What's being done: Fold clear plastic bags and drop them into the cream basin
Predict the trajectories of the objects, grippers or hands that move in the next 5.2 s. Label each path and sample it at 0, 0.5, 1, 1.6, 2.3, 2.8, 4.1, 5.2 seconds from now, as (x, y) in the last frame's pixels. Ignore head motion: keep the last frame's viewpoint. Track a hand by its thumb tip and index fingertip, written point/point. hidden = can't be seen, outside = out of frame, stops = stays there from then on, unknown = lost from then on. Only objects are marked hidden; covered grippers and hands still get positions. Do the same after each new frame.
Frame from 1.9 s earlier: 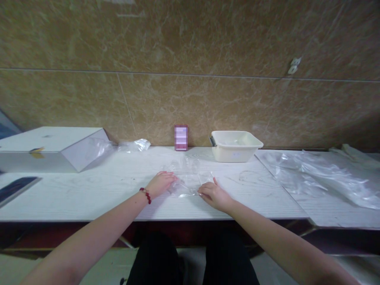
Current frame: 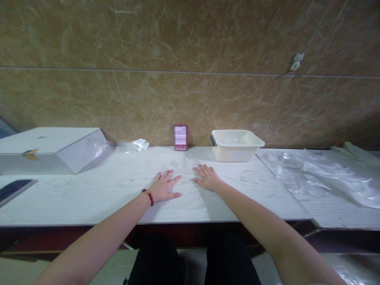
clear plastic bag: (186, 179) (185, 180) (185, 180) (186, 178) (183, 179) (182, 177) (191, 172) (193, 175)
right hand: (194, 179)/(195, 168) (199, 173)/(203, 163) (179, 188)/(186, 174) (178, 191)/(185, 176) (179, 187)/(186, 173) (184, 178)/(187, 169) (207, 167)/(209, 164) (206, 167)/(203, 160)

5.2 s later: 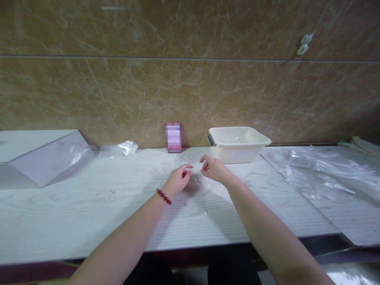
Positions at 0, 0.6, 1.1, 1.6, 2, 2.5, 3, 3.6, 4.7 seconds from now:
left hand: (192, 172)/(195, 168) (190, 167)/(192, 168) (189, 166)/(194, 172) (191, 176)/(189, 177) (188, 182)/(189, 178) (185, 182)/(188, 178) (186, 182)/(189, 177) (184, 180)/(188, 177) (191, 183)/(192, 179)
right hand: (203, 171)/(200, 163) (197, 172)/(195, 165) (194, 174)/(193, 168) (197, 170)/(195, 170) (201, 187)/(197, 180) (202, 191)/(196, 178) (202, 193)/(195, 179) (202, 192)/(195, 177) (203, 196)/(195, 179)

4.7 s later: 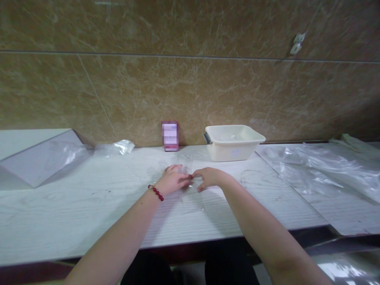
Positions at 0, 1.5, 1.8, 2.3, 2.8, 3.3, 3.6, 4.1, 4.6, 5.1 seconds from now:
clear plastic bag: (186, 184) (175, 183) (175, 183) (175, 183) (170, 183) (169, 184) stops
left hand: (187, 181)/(189, 176) (154, 168)/(153, 169) (159, 163)/(155, 161) (161, 175)/(158, 154) (161, 177)/(165, 160) (160, 173)/(162, 171) (158, 176)/(160, 173) (159, 182)/(163, 174) stops
right hand: (199, 193)/(191, 177) (200, 194)/(192, 177) (199, 195)/(191, 178) (190, 177)/(189, 170) (173, 175)/(170, 165) (174, 173)/(171, 173) (176, 172)/(172, 172) (178, 172)/(173, 174) (182, 171)/(175, 172) (183, 171)/(175, 172)

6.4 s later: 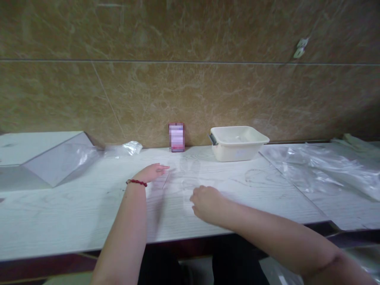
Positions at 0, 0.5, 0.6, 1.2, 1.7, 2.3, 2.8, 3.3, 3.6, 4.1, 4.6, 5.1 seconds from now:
clear plastic bag: (179, 185) (182, 189) (183, 191) (188, 201) (186, 188) (183, 184) (183, 183) (185, 184) (190, 183) (185, 185) (182, 185) (177, 184)
left hand: (167, 172)/(169, 168) (173, 168)/(176, 164) (172, 187)/(177, 172) (174, 204)/(182, 200) (175, 181)/(177, 183) (170, 177)/(170, 174) (171, 177)/(172, 174) (170, 179)/(172, 173) (188, 184)/(187, 174) (189, 188)/(187, 174) (176, 178)/(173, 168) (165, 167)/(165, 164)
right hand: (195, 204)/(194, 202) (199, 213)/(198, 212) (201, 211)/(198, 210) (208, 225)/(199, 203) (197, 180)/(199, 185) (197, 175)/(198, 171) (195, 174)/(197, 172) (195, 175)/(199, 168) (196, 175)/(199, 168) (188, 179)/(186, 173) (188, 184)/(190, 173) (186, 185)/(189, 173)

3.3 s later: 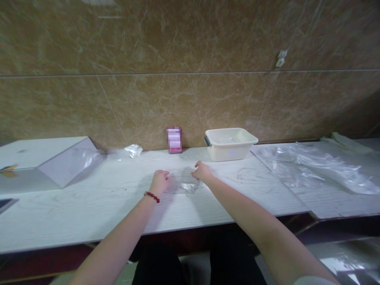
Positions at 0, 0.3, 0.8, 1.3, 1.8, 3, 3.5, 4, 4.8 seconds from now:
clear plastic bag: (182, 182) (186, 182) (182, 183) (179, 183) (175, 182) (176, 180) (174, 180) (173, 180) (180, 180)
left hand: (168, 178)/(170, 172) (185, 182)/(183, 173) (185, 186)/(183, 174) (174, 177)/(171, 168) (163, 167)/(164, 164) (168, 173)/(169, 165) (164, 172)/(161, 165) (168, 174)/(166, 168) (179, 178)/(182, 169)
right hand: (192, 174)/(195, 168) (192, 174)/(195, 168) (184, 177)/(183, 173) (184, 182)/(186, 173) (182, 183)/(185, 172) (182, 185)/(185, 173) unknown

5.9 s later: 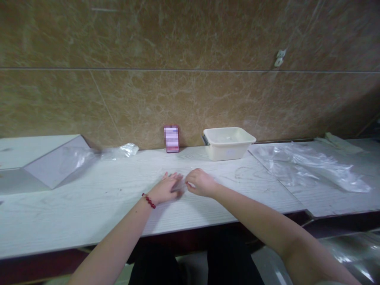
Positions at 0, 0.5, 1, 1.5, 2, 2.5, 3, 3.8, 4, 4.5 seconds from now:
clear plastic bag: (183, 181) (181, 165) (180, 167) (180, 165) (181, 167) (184, 169) (183, 165) (179, 163) (178, 164) (179, 166)
left hand: (181, 191)/(184, 179) (171, 158)/(178, 158) (173, 166)/(176, 160) (173, 166)/(175, 160) (168, 162)/(172, 157) (175, 166)/(178, 165) (174, 164)/(179, 161) (172, 164)/(175, 156) (173, 166)/(177, 158) (172, 169)/(177, 161)
right hand: (188, 185)/(185, 185) (188, 161)/(184, 162) (188, 162)/(186, 163) (189, 162)/(187, 160) (190, 163)/(191, 162) (190, 162)/(192, 161) (189, 160)/(192, 156) (186, 166)/(185, 165) stops

